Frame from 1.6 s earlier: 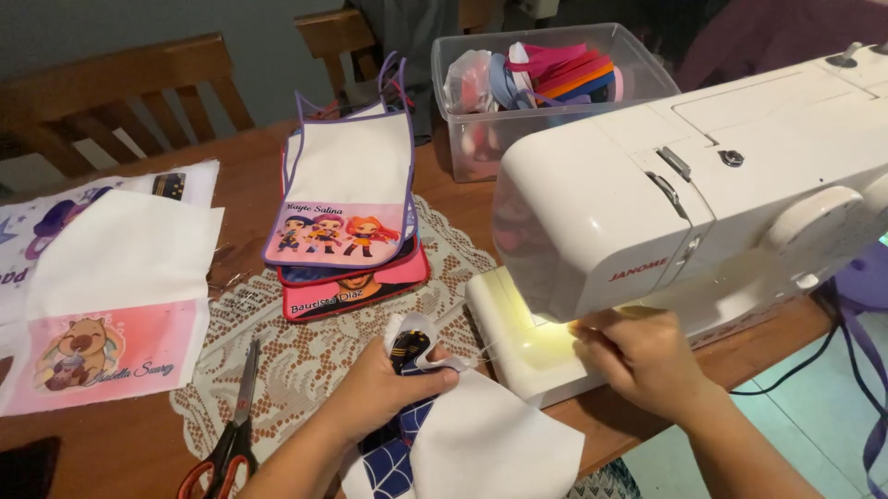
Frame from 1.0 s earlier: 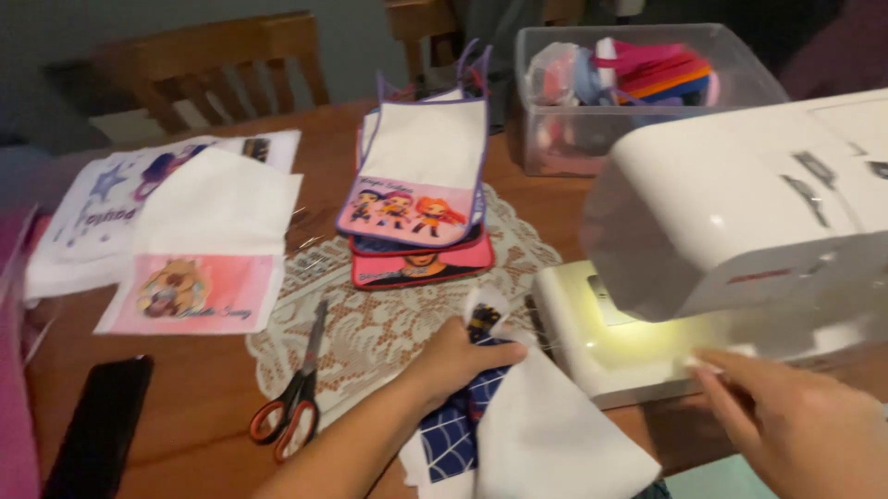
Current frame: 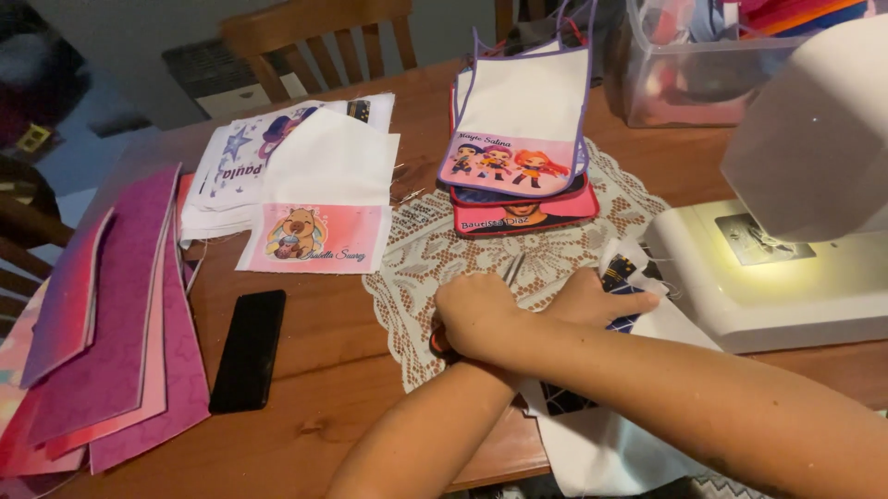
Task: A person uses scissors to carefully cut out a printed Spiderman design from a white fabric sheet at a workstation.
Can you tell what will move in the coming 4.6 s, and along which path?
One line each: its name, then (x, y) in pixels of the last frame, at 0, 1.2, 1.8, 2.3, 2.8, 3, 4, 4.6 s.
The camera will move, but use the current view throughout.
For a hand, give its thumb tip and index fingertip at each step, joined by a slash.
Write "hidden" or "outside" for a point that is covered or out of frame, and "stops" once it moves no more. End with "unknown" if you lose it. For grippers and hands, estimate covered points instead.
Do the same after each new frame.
black and red handled scissors: (494, 294) (390, 325) (737, 399) (715, 351) (669, 359) (652, 370) (646, 345) (646, 348)
white fabric sheet with Spiderman print: (631, 374) (652, 369) (638, 377) (640, 376) (544, 366) (526, 357) stops
left hand: (660, 303)/(650, 297) (652, 314)/(602, 300) (650, 313)/(641, 306) (668, 321)/(651, 315) (529, 268)/(511, 274) (495, 249)/(497, 257) (495, 272)/(487, 279) (456, 270)/(446, 275)
right hand: (445, 324)/(454, 309) (464, 371)/(472, 346) (749, 470)/(785, 482) (746, 419)/(720, 433) (668, 431)/(650, 400) (637, 433)/(638, 405) (631, 405)/(628, 391) (636, 407)/(630, 392)

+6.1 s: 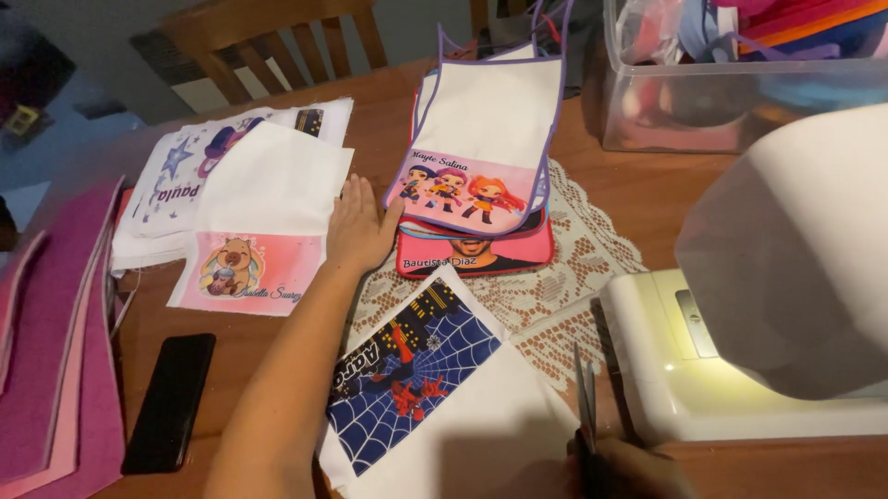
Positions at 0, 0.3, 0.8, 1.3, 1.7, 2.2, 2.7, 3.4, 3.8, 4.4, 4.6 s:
black and red handled scissors: (586, 431) (584, 424) (596, 422) (599, 422) (593, 424) (591, 419) (600, 419) (425, 380) (465, 439) (447, 469) (448, 472)
white fabric sheet with Spiderman print: (451, 402) (451, 402) (451, 419) (457, 414) (447, 420) (451, 421) (451, 421) (445, 427) (435, 429) (431, 434) (430, 436)
left hand: (399, 198)/(363, 178) (313, 182)/(333, 164) (342, 395)/(343, 392) (338, 403)/(331, 409) (302, 413)/(290, 413) (350, 234)/(338, 232) (360, 303)/(370, 301) (360, 495)/(361, 498) (324, 490)/(334, 489) stops
right hand: (583, 436)/(568, 449) (583, 479)/(568, 461) (584, 498)/(575, 461) (593, 493)/(578, 457) outside/(574, 464) (581, 442)/(585, 445) (603, 489)/(579, 462) (478, 419)/(475, 370) (529, 478)/(551, 449) (506, 493)/(524, 468) (508, 496)/(524, 469)

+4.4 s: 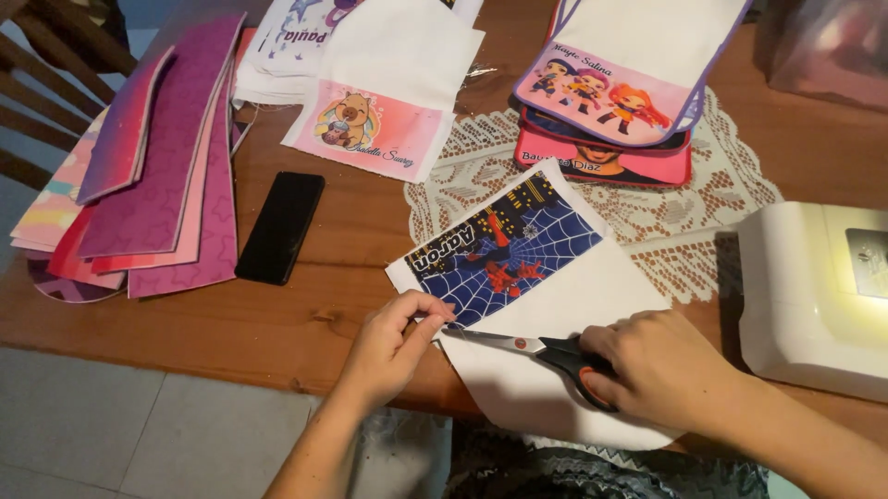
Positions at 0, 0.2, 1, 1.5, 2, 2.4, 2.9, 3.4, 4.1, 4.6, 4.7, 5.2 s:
black and red handled scissors: (530, 345) (531, 347) (476, 196) (451, 181) (472, 146) (638, 428) outside outside outside outside outside outside
white fabric sheet with Spiderman print: (524, 310) (524, 311) (540, 319) (521, 313) (532, 315) (533, 303) (540, 324) (538, 316) (543, 321) stops
left hand: (437, 316)/(445, 319) (437, 318)/(445, 324) (384, 317)/(371, 276) (483, 306)/(411, 255) (415, 303)/(381, 254) (526, 444)/(503, 476) (559, 476)/(566, 475) (573, 493)/(575, 498) outside outside outside outside
right hand: (587, 377)/(609, 361) (589, 379)/(608, 362) (514, 240)/(518, 200) (485, 213)/(487, 174) (496, 189)/(503, 155) outside/(627, 479) outside outside outside outside outside outside

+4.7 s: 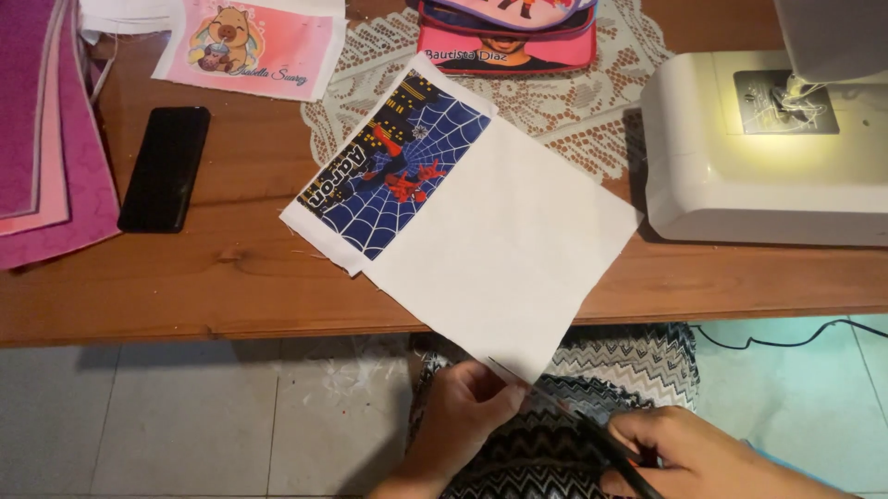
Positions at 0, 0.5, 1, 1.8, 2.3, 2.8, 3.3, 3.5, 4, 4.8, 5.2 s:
black and red handled scissors: (574, 419) (561, 407) (555, 403) (545, 398) (537, 400) (536, 393) (531, 392) stops
white fabric sheet with Spiderman print: (461, 222) (463, 227) (464, 231) (469, 234) (472, 239) (473, 242) (475, 246) (477, 247) (480, 251) (486, 255) (488, 256)
left hand: (523, 391)/(519, 398) (528, 399)/(529, 412) (536, 403)/(540, 408) (507, 389)/(511, 394) (514, 396)/(517, 405) (496, 380)/(507, 392) (504, 387)/(513, 389) (502, 385)/(512, 390) (483, 382)/(492, 385) (475, 379)/(487, 389) (481, 381)/(496, 390)
right hand: (598, 473)/(651, 457) (592, 469)/(641, 449) (575, 464)/(625, 449) (565, 453)/(617, 437) (559, 454)/(612, 432) (558, 452)/(612, 429) (554, 450)/(604, 429) (558, 442)/(610, 422) (553, 449)/(604, 429) (548, 449)/(602, 423) (551, 441)/(604, 415)

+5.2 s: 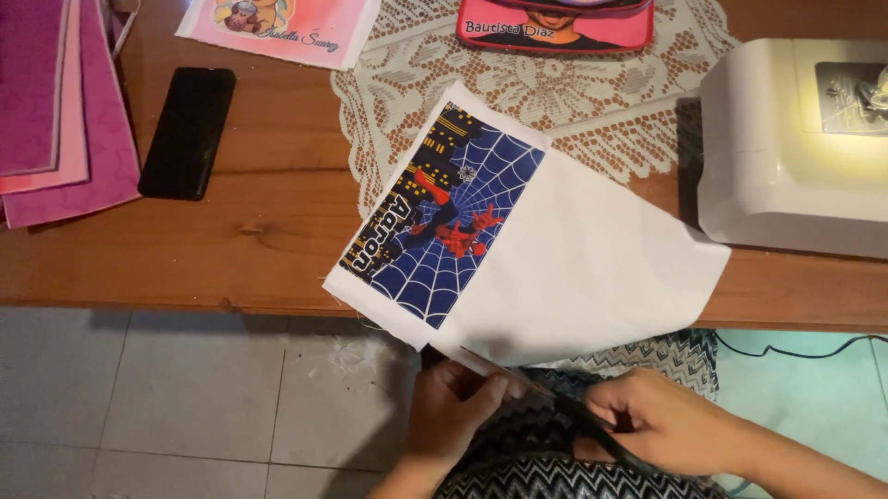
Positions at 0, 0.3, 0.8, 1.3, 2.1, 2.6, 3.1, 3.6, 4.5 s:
black and red handled scissors: (549, 392) (543, 391) (537, 391) (533, 388) (531, 390) (528, 386) (522, 386) stops
white fabric sheet with Spiderman print: (518, 249) (521, 251) (525, 251) (528, 254) (538, 256) (542, 259) (548, 262) (556, 263) (567, 264)
left hand: (505, 380)/(521, 390) (514, 389)/(520, 388) (488, 375)/(499, 384) (494, 381)/(505, 385) (473, 375)/(493, 387) (472, 377)/(464, 348) (471, 377)/(468, 371) (481, 377)/(485, 381) (455, 371)/(454, 354)
right hand: (573, 446)/(632, 424) (565, 445)/(625, 427) (561, 448)/(620, 425) (561, 440)/(615, 417) (564, 444)/(614, 425) (553, 444)/(607, 425) (552, 451)/(605, 426) (548, 447)/(590, 424) (548, 439)/(597, 422)

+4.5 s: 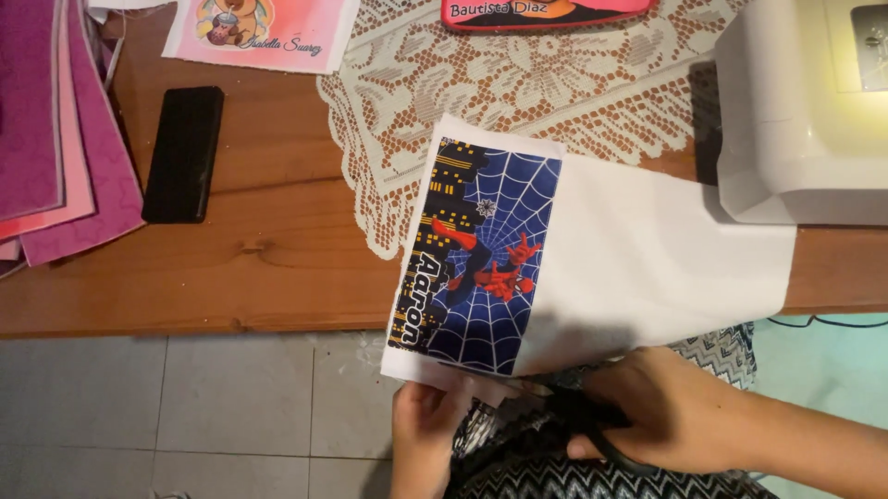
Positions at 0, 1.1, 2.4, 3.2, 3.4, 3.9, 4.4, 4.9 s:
black and red handled scissors: (537, 390) (529, 391) (520, 390) stops
white fabric sheet with Spiderman print: (580, 258) (591, 259) (601, 259) (609, 258) (613, 259) (611, 260) (616, 261) (618, 267)
left hand: (468, 378)/(467, 359) (462, 379)/(464, 359) (428, 362)/(448, 371) (445, 376)/(453, 371) (454, 380)/(461, 381) (445, 365)/(459, 370) (458, 368)/(464, 377) (465, 387)/(464, 382)
right hand: (568, 448)/(620, 426) (559, 447)/(551, 416) (556, 451)/(601, 424) (551, 446)/(600, 421) (546, 459)/(583, 421) (549, 455)/(590, 420) (547, 459)/(589, 420) (542, 469)/(555, 400)

